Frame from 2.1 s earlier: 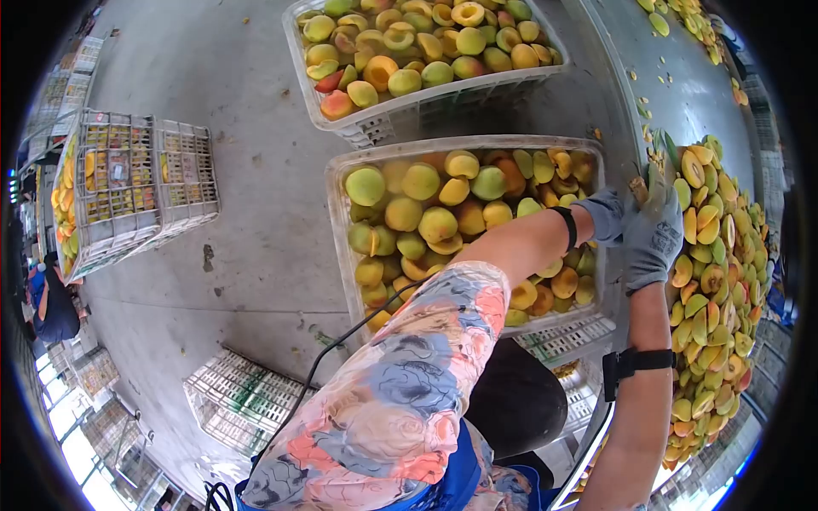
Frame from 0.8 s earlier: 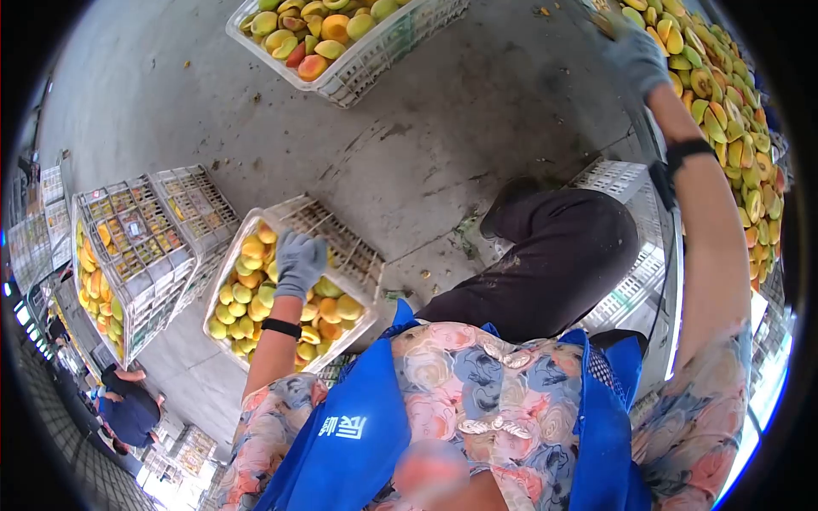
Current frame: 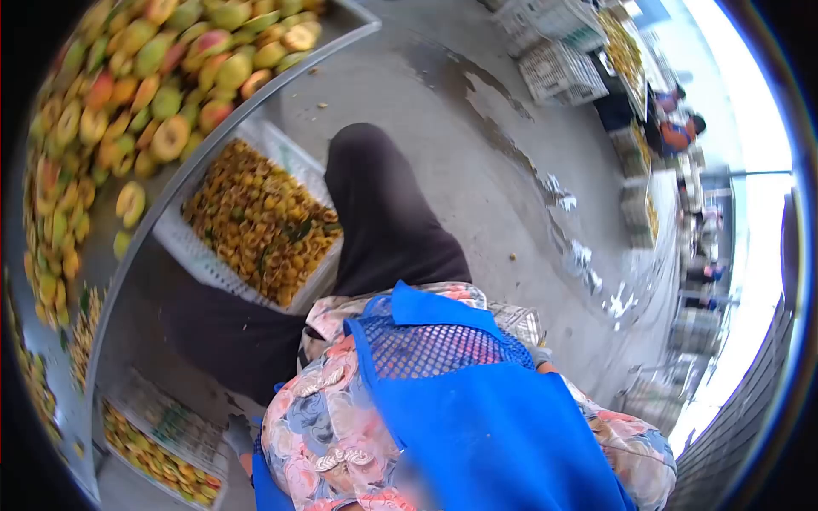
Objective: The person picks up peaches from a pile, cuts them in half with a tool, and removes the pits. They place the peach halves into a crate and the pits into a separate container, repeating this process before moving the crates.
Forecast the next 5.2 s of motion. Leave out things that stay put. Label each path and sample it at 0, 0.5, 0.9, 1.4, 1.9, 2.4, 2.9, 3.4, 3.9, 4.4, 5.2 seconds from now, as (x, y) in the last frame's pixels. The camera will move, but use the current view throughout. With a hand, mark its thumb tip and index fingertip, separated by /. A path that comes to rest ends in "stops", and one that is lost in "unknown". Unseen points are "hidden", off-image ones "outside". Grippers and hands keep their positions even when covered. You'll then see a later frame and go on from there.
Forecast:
empty white plastic crate: (514, 326) (501, 336) (517, 294) (549, 171) hidden outside (255, 498) (200, 432) (182, 373) (176, 352) (166, 367)
metal pitting tool: hidden hidden hidden (641, 179) hidden outside outside outside (208, 488) (191, 297) (354, 147)
left hand: (233, 414)/(237, 411) (170, 378)/(172, 380) (139, 358)/(152, 350) (299, 132)/(295, 106) unknown
right hand: (532, 344)/(537, 351) (524, 321)/(512, 322) (529, 264)/(528, 264) (622, 172)/(622, 164) unknown

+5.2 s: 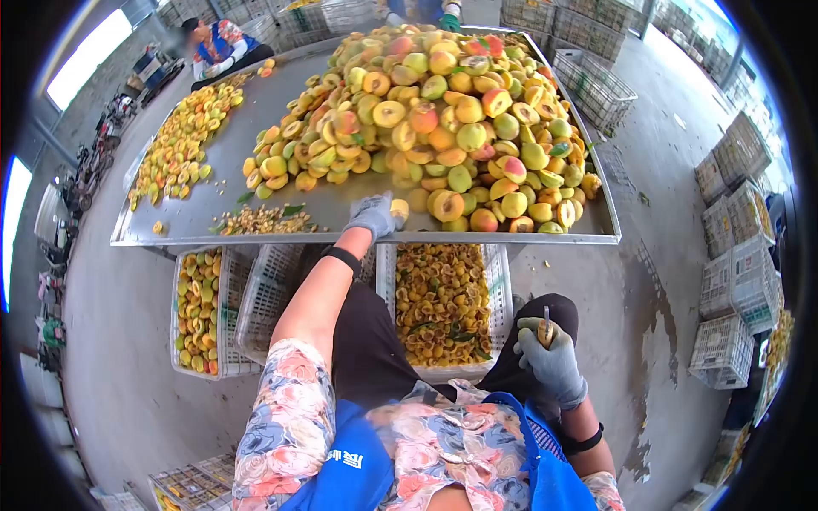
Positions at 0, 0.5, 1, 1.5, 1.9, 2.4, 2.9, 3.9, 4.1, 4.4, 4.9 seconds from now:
metal pitting tool: (546, 330) (525, 312) (463, 306) (463, 312) (463, 317) (447, 328) (441, 329) (426, 323) (437, 317) (449, 305) (474, 328)
yellow-green peach half: (399, 210) (415, 238) (444, 286) (455, 293) (446, 295) (437, 303) (436, 304) (437, 288) (384, 277) (285, 282) (320, 328)
green peach half: (373, 217) (373, 217) (373, 217) (373, 217) (373, 217) (373, 217) (373, 217) (373, 217) (373, 217) (373, 217) (384, 237)
left hand: (403, 220)/(389, 199) (400, 211)/(427, 219) (427, 262)/(453, 259) (440, 268)/(465, 278) (441, 269)/(470, 278) (438, 276)/(464, 297) (424, 279)/(450, 302) (399, 265)/(427, 279) (349, 250)/(376, 262) (334, 226)/(326, 217) (392, 209)/(385, 203)
right hand: (525, 332)/(521, 329) (512, 321)/(511, 317) (456, 327)/(468, 317) (453, 334)/(457, 324) (459, 341)/(463, 335) (445, 350)/(450, 344) (430, 362)/(435, 358) (430, 348)/(426, 352) (431, 349)/(435, 353) (452, 315)/(458, 303) (474, 331)/(477, 327)

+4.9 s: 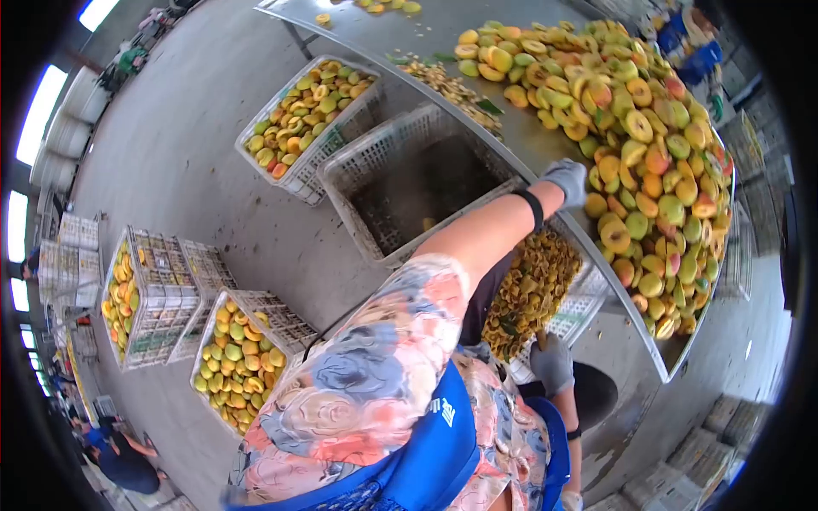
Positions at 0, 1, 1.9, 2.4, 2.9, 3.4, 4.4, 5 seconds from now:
metal pitting tool: (542, 339) (564, 317) (555, 339) (548, 342) (540, 321) (542, 337) (584, 340) (569, 384)
green peach half: (561, 215) (562, 294) (575, 328) (563, 309) (502, 183) (499, 195) (492, 221) (492, 221)
yellow-orange peach half: hidden hidden hidden hidden hidden (624, 238) (586, 304) (577, 359)
left hand: (582, 195)/(578, 183) (572, 264)/(586, 281) (600, 294)/(595, 328) (588, 279)/(589, 299) (595, 196)/(594, 177) (617, 244)/(637, 226) (588, 276)/(603, 279) (597, 352)/(593, 347)
right hand: (540, 342)/(544, 341) (551, 328)/(565, 324) (539, 345)/(542, 336) (532, 354)/(535, 346) (536, 338)/(536, 333) (534, 360)/(537, 353) (572, 346)/(577, 345) (556, 385)/(541, 391)

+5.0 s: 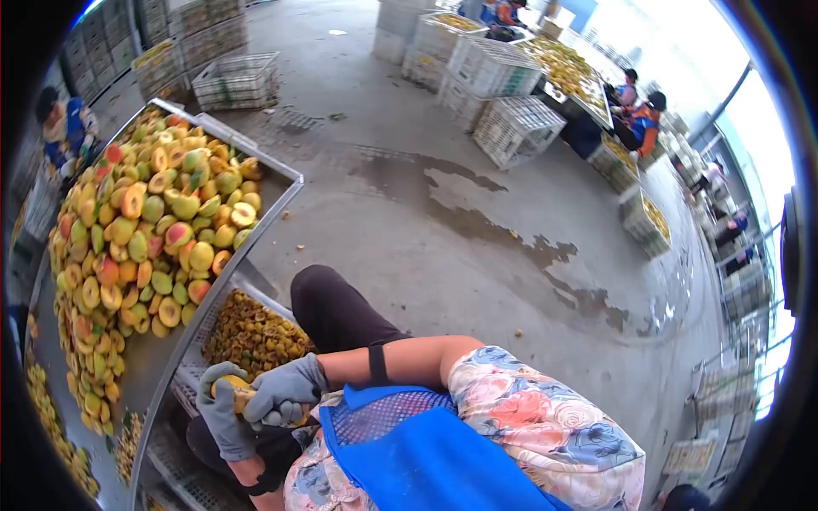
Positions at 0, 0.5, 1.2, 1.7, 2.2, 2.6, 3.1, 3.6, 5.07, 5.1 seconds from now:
metal pitting tool: (253, 399) (256, 380) (243, 384) (242, 389) (241, 389) (249, 402) (240, 419) (245, 372) (231, 383) (232, 384)
yellow-orange peach half: (234, 391) (234, 389) (244, 375) (256, 369) (252, 371) (261, 376) (271, 385) (177, 442) (199, 457) (199, 457)
yellow-orange peach half: (161, 326) (161, 326) (161, 326) (161, 326) (161, 326) (161, 326) (161, 326) (161, 326) (213, 390) (215, 391)
left hand: (216, 380)/(225, 369) (224, 377)/(243, 359) (195, 386)/(192, 365) (196, 393)/(195, 372) (196, 390)/(198, 372) (190, 390)/(216, 386) (191, 391)/(214, 401) (136, 372)/(131, 366) (182, 385)/(193, 370) (183, 385)/(195, 371)
right hand: (254, 418)/(266, 426) (265, 401)/(278, 413) (253, 403)/(252, 389) (251, 406)/(249, 395) (253, 404)/(253, 397) (264, 422)/(274, 413) (258, 434)/(272, 435) (249, 384)/(257, 380) (242, 397)/(242, 386) (243, 399)/(243, 387)

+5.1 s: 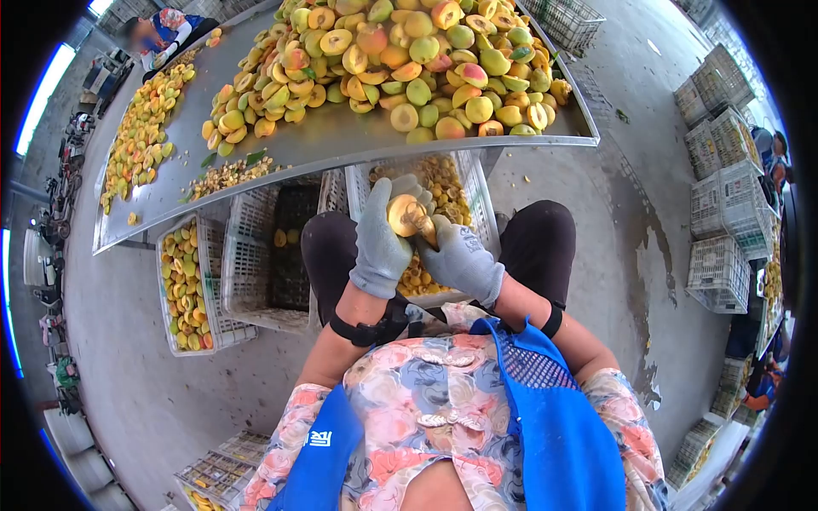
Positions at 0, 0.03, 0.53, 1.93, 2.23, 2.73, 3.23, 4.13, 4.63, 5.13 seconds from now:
metal pitting tool: (423, 225) (423, 227) (425, 241) (432, 246) (431, 249) (427, 251) (423, 240) (426, 250) (425, 256) (428, 258)
yellow-orange peach half: (404, 215) (404, 216) (413, 227) (422, 233) (425, 238) (420, 243) (414, 233) (419, 238) (420, 245) (428, 248)
left hand: (384, 184)/(409, 183) (385, 185)/(409, 185) (392, 192)/(415, 203) (405, 198)/(435, 221) (410, 201)/(433, 228) (407, 205)/(431, 227) (389, 204)/(422, 211) (394, 201)/(428, 223) (402, 206)/(430, 236) (413, 205)/(436, 236)
right hand: (420, 244)/(429, 235) (419, 246)/(429, 237) (418, 261)/(428, 250) (433, 261)/(440, 244) (439, 265)/(445, 254) (435, 265)/(438, 256) (427, 257)/(433, 242) (432, 267)/(436, 254) (424, 279)/(431, 272) (429, 282)/(430, 279)

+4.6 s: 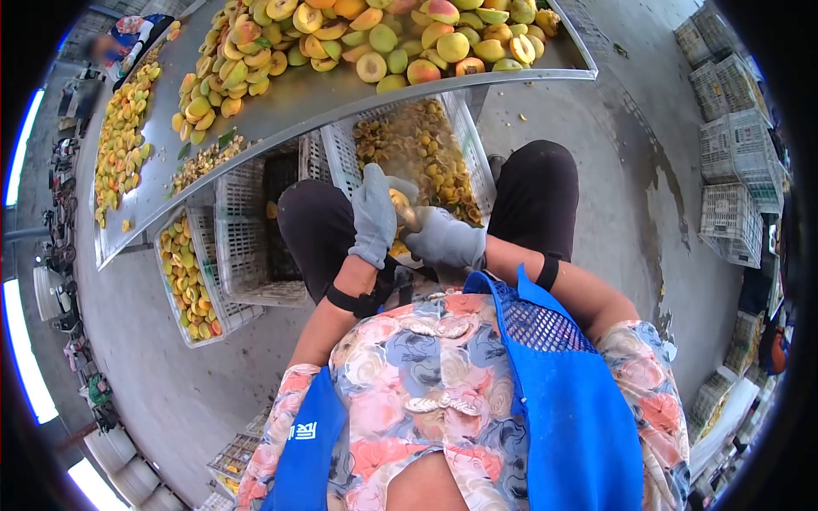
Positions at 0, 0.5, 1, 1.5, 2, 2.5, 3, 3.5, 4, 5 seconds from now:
metal pitting tool: (408, 215) (411, 217) (399, 207) (414, 199) (412, 200) hidden hidden hidden (363, 225) (378, 201)
yellow-orange peach half: (397, 204) (405, 206) (401, 196) (401, 189) (394, 194) (394, 193) (381, 198) (367, 203) (353, 208) (288, 171)
left hand: (372, 165)/(409, 193) (383, 162)/(415, 192) (372, 159)/(407, 171) (389, 164)/(410, 165) (367, 162)/(398, 169) (364, 170)/(394, 180) (363, 164)/(381, 167) (375, 160)/(390, 160) (321, 178)/(356, 189) (260, 153)/(271, 155)
right hand: (409, 240)/(417, 231) (414, 243)/(417, 238) (402, 228)/(404, 223) (412, 222)/(415, 221) (412, 218)/(421, 201) (406, 233)/(401, 223) (388, 234)/(381, 227) (410, 240)/(405, 239) (366, 249)/(373, 249) (375, 220)/(377, 199)

